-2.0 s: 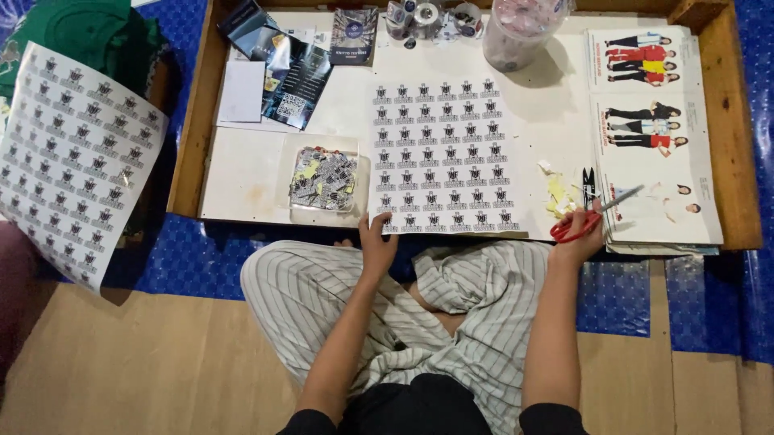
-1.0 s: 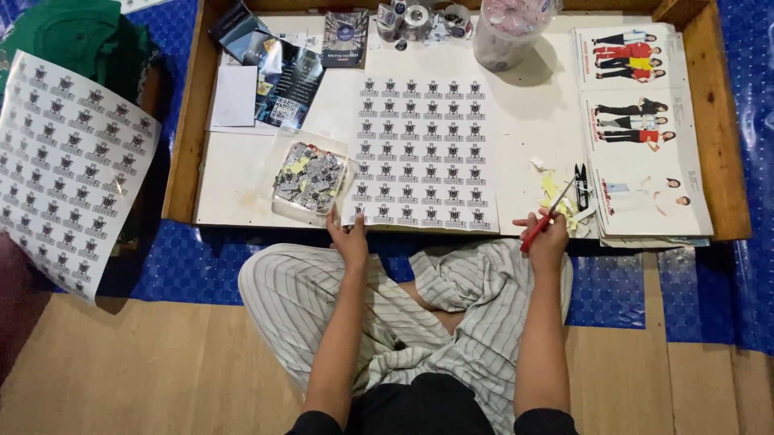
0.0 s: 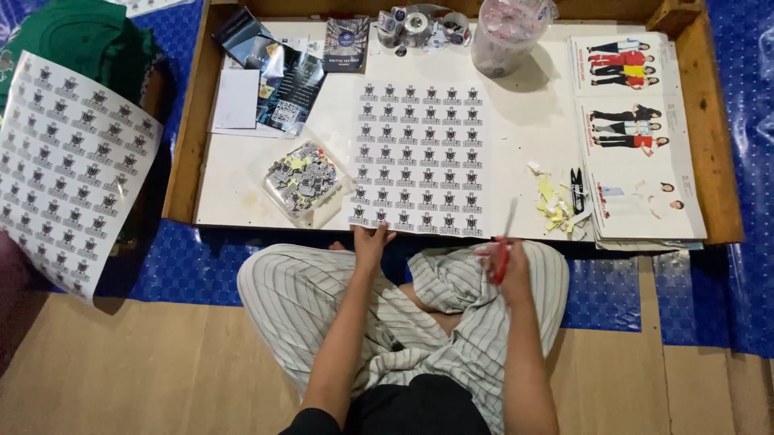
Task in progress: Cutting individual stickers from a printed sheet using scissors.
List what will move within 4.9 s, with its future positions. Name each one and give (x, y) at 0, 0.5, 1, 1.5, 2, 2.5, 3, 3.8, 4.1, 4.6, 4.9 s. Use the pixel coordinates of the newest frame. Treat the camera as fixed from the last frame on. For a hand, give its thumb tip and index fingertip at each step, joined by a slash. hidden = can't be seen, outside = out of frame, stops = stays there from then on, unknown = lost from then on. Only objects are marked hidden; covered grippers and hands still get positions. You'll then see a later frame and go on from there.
red-handled scissors: (502, 249) (462, 276) (460, 273) (455, 272) (457, 269) (464, 263) stops
printed sticker sheet: (417, 158) (421, 150) (403, 146) (404, 148) (404, 147) (421, 150) (423, 151) stops
left hand: (385, 221)/(371, 209) (380, 219)/(366, 207) (372, 212)/(354, 212) (373, 213)/(362, 209) (373, 214)/(363, 209) (381, 217)/(367, 208) (387, 219)/(374, 210) (391, 223)/(377, 210) (391, 224)/(376, 210) (390, 222)/(376, 211) (385, 218)/(368, 208)
right hand: (515, 239)/(496, 240) (449, 270)/(453, 270) (458, 261)/(441, 265) (450, 262)/(437, 275) (450, 263)/(446, 277) (462, 254)/(446, 261) (465, 252)/(450, 258) (467, 252)/(458, 251) (466, 253)/(457, 251) stops

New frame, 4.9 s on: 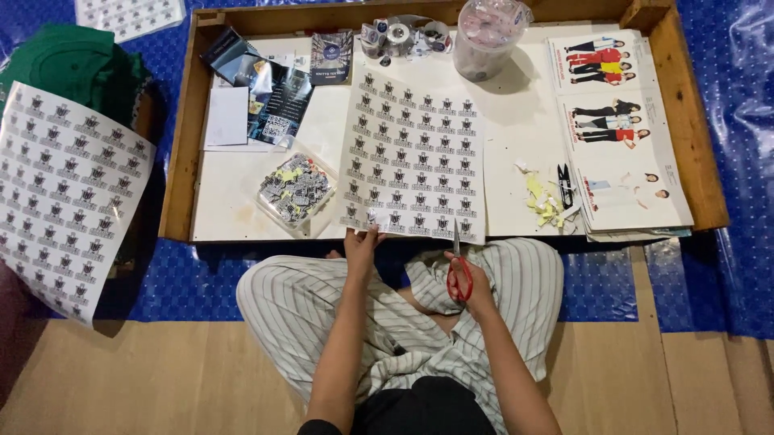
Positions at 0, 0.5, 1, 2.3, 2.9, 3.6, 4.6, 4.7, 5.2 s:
red-handled scissors: (458, 266) (454, 270) (456, 270) (455, 266) (430, 287) (414, 269) (412, 261) stops
printed sticker sheet: (414, 157) (395, 163) (411, 166) (430, 188) (414, 167) stops
clear square tub of cut stickers: (298, 191) (290, 195) (270, 181) stops
left hand: (376, 222)/(359, 214) (345, 217)/(320, 205) (345, 209)/(337, 192) (372, 255)/(365, 245) (372, 237)/(371, 244) (378, 237)/(379, 238) (381, 239)/(379, 238) stops
right hand: (454, 255)/(445, 254) (450, 262)/(439, 259) (451, 262)/(441, 257) (447, 260)/(439, 258) (414, 282)/(422, 303) (403, 266)/(409, 287) (399, 261)/(408, 275) (401, 263)/(410, 276) (404, 257)/(410, 269)

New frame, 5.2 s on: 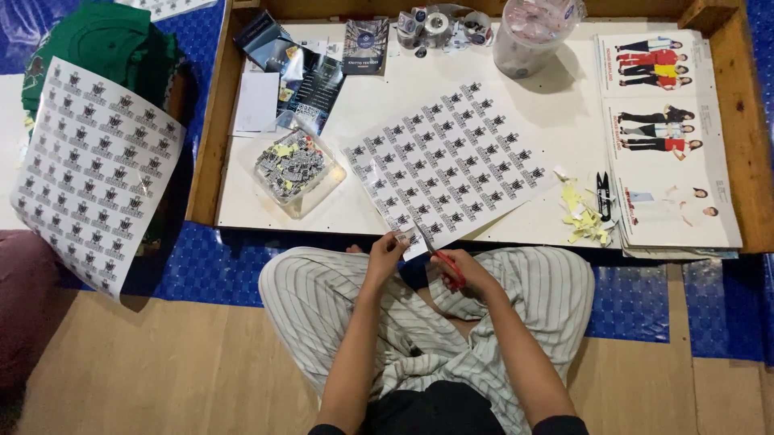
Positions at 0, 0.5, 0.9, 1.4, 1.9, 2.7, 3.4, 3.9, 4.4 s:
red-handled scissors: (438, 257) (439, 254) (437, 254) (438, 255) (440, 253) (464, 254) (463, 254) (457, 256) (455, 256)
left hand: (408, 242)/(406, 237) (407, 244)/(407, 238) (404, 241)/(406, 235) (404, 239)/(406, 232) (404, 238)/(404, 232) (377, 228)/(376, 221) (419, 246)/(421, 242) (428, 248)/(427, 251) (426, 246)/(423, 254)
right hand: (429, 258)/(434, 271) (429, 258)/(442, 267) (429, 264)/(439, 269) (426, 265)/(437, 269) (433, 261)/(439, 266) (454, 255)/(448, 260) (444, 264)/(453, 237) (439, 268)/(444, 244) (438, 272)/(445, 245)

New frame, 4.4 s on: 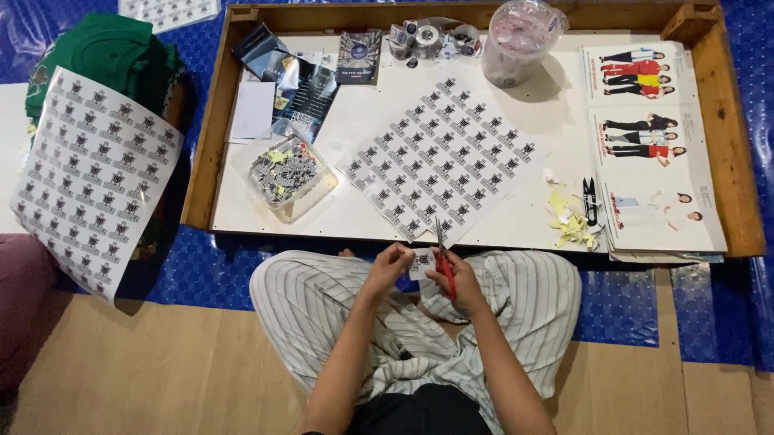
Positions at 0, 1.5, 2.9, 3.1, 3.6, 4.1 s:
red-handled scissors: (443, 261) (438, 273) (428, 283) stops
small single sticker: (422, 262) (405, 245) (408, 250) stops
left hand: (414, 251)/(411, 259) (405, 248)/(396, 234) (412, 253)/(406, 233) stops
right hand: (426, 276)/(433, 251) (425, 273)/(424, 274) (414, 286)/(421, 293) (423, 285)/(426, 295) stops

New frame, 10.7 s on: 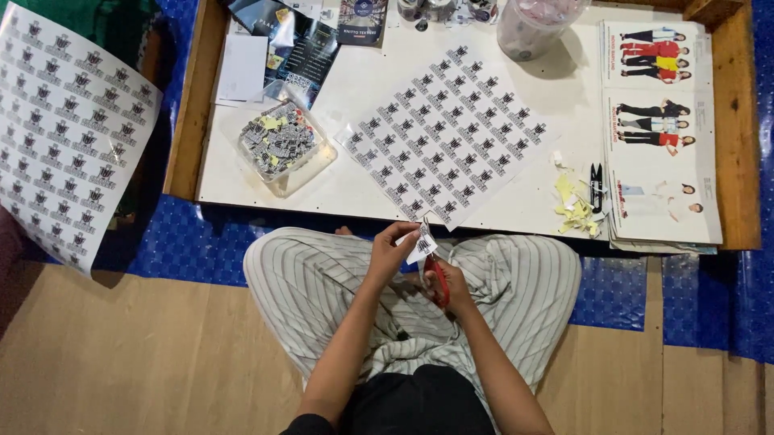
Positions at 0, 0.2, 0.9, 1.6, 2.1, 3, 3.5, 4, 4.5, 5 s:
small single sticker: (421, 244) (417, 243) (405, 239) (407, 239) (408, 239) (401, 235) (399, 229) (406, 235) (419, 243) (419, 243)
left hand: (420, 235)/(419, 226) (417, 231)/(418, 224) (416, 231)/(410, 223) (417, 230)/(410, 224) (419, 230)/(410, 224) (412, 231)/(395, 216) (410, 225)/(388, 214) (417, 229)/(396, 213) (422, 232)/(413, 227) (421, 233)/(420, 223)
right hand: (422, 271)/(428, 278) (421, 271)/(425, 280) (418, 273)/(424, 284) (421, 274)/(426, 284) (418, 274)/(423, 282) (418, 273)/(424, 283) (421, 272)/(414, 265) (419, 270)/(417, 278) (420, 267)/(425, 281) (420, 272)/(428, 282)

